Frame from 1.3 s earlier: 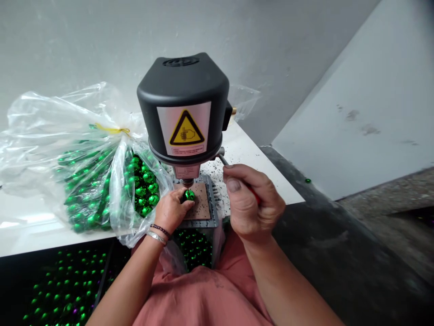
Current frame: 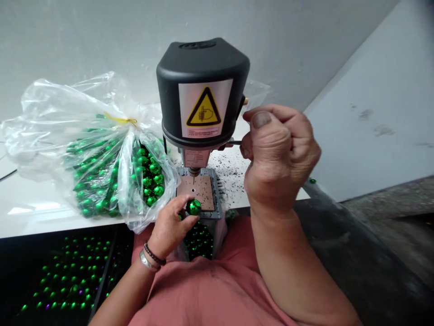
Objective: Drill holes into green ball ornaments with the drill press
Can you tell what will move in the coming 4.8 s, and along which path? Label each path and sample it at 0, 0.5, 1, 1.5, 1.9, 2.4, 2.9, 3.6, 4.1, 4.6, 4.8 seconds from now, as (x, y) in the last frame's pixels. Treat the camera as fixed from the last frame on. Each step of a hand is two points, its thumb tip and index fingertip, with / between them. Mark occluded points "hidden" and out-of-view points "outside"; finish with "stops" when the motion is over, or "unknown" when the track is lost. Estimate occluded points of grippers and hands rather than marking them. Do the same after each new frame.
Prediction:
drill press feed lever with red handle: (256, 141) (266, 147) (266, 147) (273, 146) (274, 147) (258, 165) (249, 170) (255, 122) (259, 122) (263, 122) (268, 125)
shiny green ball ornament: hidden hidden (184, 189) (193, 187) (195, 187) (195, 187) (194, 188) (193, 191) hidden hidden hidden
right hand: (260, 116)/(245, 119) (259, 124)/(246, 128) (260, 130)/(248, 135) (257, 136)/(250, 136) (256, 139)/(251, 138) (239, 164)/(242, 163) (240, 173)/(240, 169) (254, 89)/(246, 108) unknown

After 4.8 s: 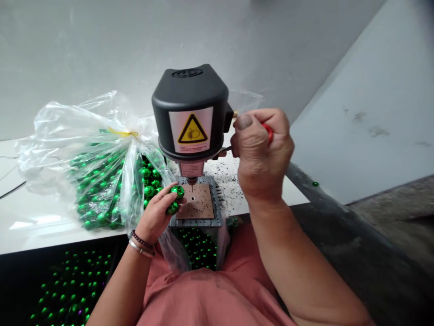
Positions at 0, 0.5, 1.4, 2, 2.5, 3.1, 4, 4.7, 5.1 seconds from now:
drill press feed lever with red handle: (250, 141) (243, 116) (252, 136) (243, 176) (238, 179) (246, 148) (247, 144) (256, 137) (261, 133)
shiny green ball ornament: (178, 192) (189, 194) (194, 196) (194, 195) (194, 196) (192, 196) hidden hidden hidden
shiny green ball ornament: (172, 207) hidden hidden hidden hidden hidden (180, 211) (181, 205) (186, 197)
left hand: (176, 192)/(178, 183) (192, 199)/(189, 187) (196, 200)/(192, 190) (197, 200)/(192, 190) (197, 201)/(192, 191) (196, 201)/(191, 192) (179, 209)/(181, 200) (188, 207)/(185, 195) (189, 202)/(184, 192)
right hand: (242, 116)/(240, 128) (230, 78)/(242, 107) (244, 118)/(246, 136) (237, 173)/(236, 189) (238, 183)/(232, 188) (242, 129)/(236, 149) (247, 108)/(246, 138) (251, 113)/(251, 141) (252, 113)/(255, 141)

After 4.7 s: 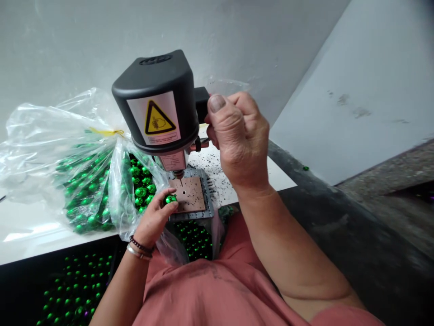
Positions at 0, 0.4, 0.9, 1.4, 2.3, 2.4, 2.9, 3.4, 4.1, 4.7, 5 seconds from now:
drill press feed lever with red handle: (224, 122) (227, 118) (229, 119) (225, 124) (221, 170) (219, 170) (213, 171) (212, 117) (213, 117) (214, 123) (217, 119)
shiny green ball ornament: (171, 200) (176, 192) (182, 191) (185, 190) (184, 190) (183, 191) (184, 191) (180, 216) hidden hidden hidden
shiny green ball ornament: hidden hidden hidden hidden hidden hidden hidden hidden hidden (160, 192) (173, 192)
shiny green ball ornament: hidden hidden hidden hidden hidden hidden hidden hidden hidden (152, 209) (167, 206)
left hand: (178, 202)/(175, 190) (180, 196)/(175, 187) (185, 194)/(182, 183) (189, 194)/(188, 182) (189, 195)/(188, 185) (188, 195)/(189, 187) (188, 196)/(187, 186) (185, 221)/(180, 201) (154, 194)/(156, 193) (155, 193)/(160, 181) (175, 193)/(176, 187)
right hand: (214, 97)/(222, 128) (214, 97)/(225, 128) (219, 99)/(221, 128) (211, 98)/(214, 126) (211, 171)/(204, 161) (212, 173)/(205, 165) (211, 177)/(204, 178) (204, 75)/(200, 103) (210, 80)/(204, 104) (215, 84)/(205, 111) (215, 85)/(211, 113)

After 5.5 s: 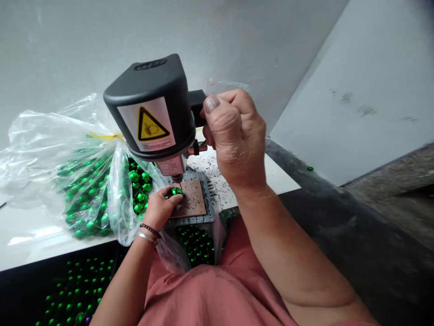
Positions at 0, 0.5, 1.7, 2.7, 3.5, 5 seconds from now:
drill press feed lever with red handle: (214, 122) (215, 125) (214, 173) (207, 135) (210, 137) (216, 138)
shiny green ball ornament: (176, 193) (184, 194) (184, 194) (184, 221) hidden hidden
shiny green ball ornament: hidden hidden hidden hidden (173, 214) (178, 194)
left hand: (182, 195)/(179, 188) (188, 199)/(186, 186) (188, 199)/(186, 193) (187, 231)/(188, 211) (177, 215)/(173, 200) (184, 197)/(182, 186)
right hand: (209, 97)/(209, 121) (211, 100)/(210, 122) (212, 177)/(210, 184) (206, 96)/(205, 131) (211, 105)/(205, 132) (211, 117)/(209, 139)

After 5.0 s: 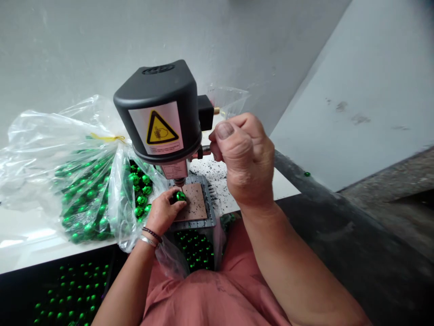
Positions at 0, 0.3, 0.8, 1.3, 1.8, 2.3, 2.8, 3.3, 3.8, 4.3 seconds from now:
drill press feed lever with red handle: (225, 143) (228, 146) (223, 152) (225, 175) (221, 181) (225, 157) (210, 124) (213, 121) (210, 119) (212, 117)
left hand: (184, 201)/(182, 190) (187, 204)/(186, 188) (189, 201)/(185, 189) (189, 202)/(185, 190) (189, 203)/(185, 190) (189, 202)/(185, 191) (168, 214)/(168, 203) (158, 209)/(155, 198) (149, 210)/(156, 198) (135, 212)/(137, 199)
right hand: (222, 122)/(216, 144) (222, 122)/(220, 146) (221, 130)/(220, 152) (213, 174)/(205, 171) (212, 184)/(209, 181) (218, 148)/(210, 149) (207, 84)/(202, 109) (213, 81)/(208, 111) (207, 88)/(207, 109) (206, 90)/(206, 109)

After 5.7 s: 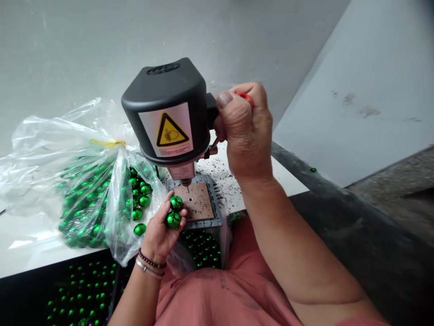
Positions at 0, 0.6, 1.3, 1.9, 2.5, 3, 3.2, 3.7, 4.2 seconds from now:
drill press feed lever with red handle: (229, 118) (236, 114) (235, 125) (233, 162) (236, 178) (227, 183) (225, 188) (231, 152) (235, 156)
shiny green ball ornament: (176, 203) (184, 198) (190, 197) (190, 197) (189, 198) (189, 198) (189, 199) (187, 210) hidden
shiny green ball ornament: (173, 220) (175, 203) hidden hidden hidden hidden hidden hidden (176, 217)
left hand: (174, 201)/(174, 193) (188, 202)/(183, 194) (194, 202)/(190, 191) (194, 203)/(191, 198) (193, 204)/(190, 199) (193, 206)/(191, 199) (194, 206)/(191, 200) (192, 217)/(187, 206) (165, 200)/(179, 204)
right hand: (223, 90)/(226, 109) (227, 91)/(230, 109) (230, 104)/(230, 114) (224, 141)/(212, 162) (224, 176)/(211, 166) (224, 183)/(211, 177) (222, 190)/(209, 186) (224, 120)/(211, 128) (232, 131)/(217, 142)

